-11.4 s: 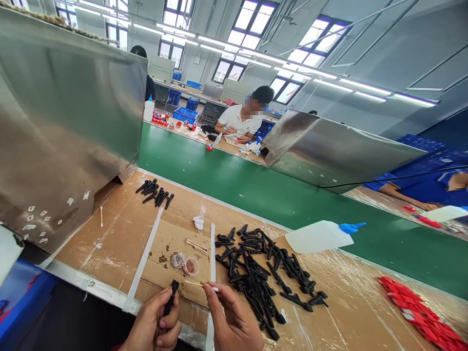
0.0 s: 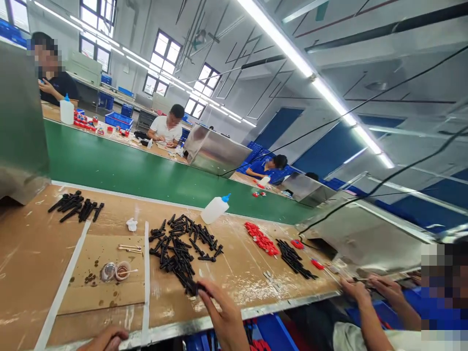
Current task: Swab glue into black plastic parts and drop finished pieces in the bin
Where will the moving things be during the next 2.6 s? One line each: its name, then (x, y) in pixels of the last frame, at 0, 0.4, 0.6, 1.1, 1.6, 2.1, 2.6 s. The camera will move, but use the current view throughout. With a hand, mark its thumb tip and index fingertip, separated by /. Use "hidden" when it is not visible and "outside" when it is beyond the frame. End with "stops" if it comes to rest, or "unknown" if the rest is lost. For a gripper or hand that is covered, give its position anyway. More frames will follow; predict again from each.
wooden cotton swab: (129, 271) (129, 271) (127, 273) (129, 267) (136, 270) (124, 295) (120, 298)
right hand: (198, 294)/(193, 283) (138, 311)/(140, 287) (135, 275)/(134, 269) (133, 269)/(132, 264) (141, 273)/(144, 269) (128, 299)/(131, 292) (125, 298)/(127, 295)

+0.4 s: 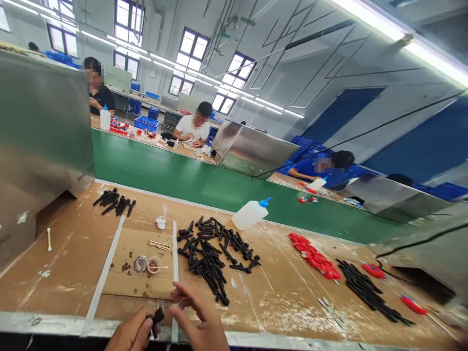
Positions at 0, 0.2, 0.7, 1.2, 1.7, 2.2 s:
wooden cotton swab: (160, 268) (158, 268) (160, 262) (166, 267) (156, 288) (153, 290)
right hand: (169, 306)/(170, 283) (165, 271)/(164, 265) (164, 264)/(163, 260) (172, 270)/(173, 266) (160, 293)/(162, 287) (157, 291)/(158, 288)

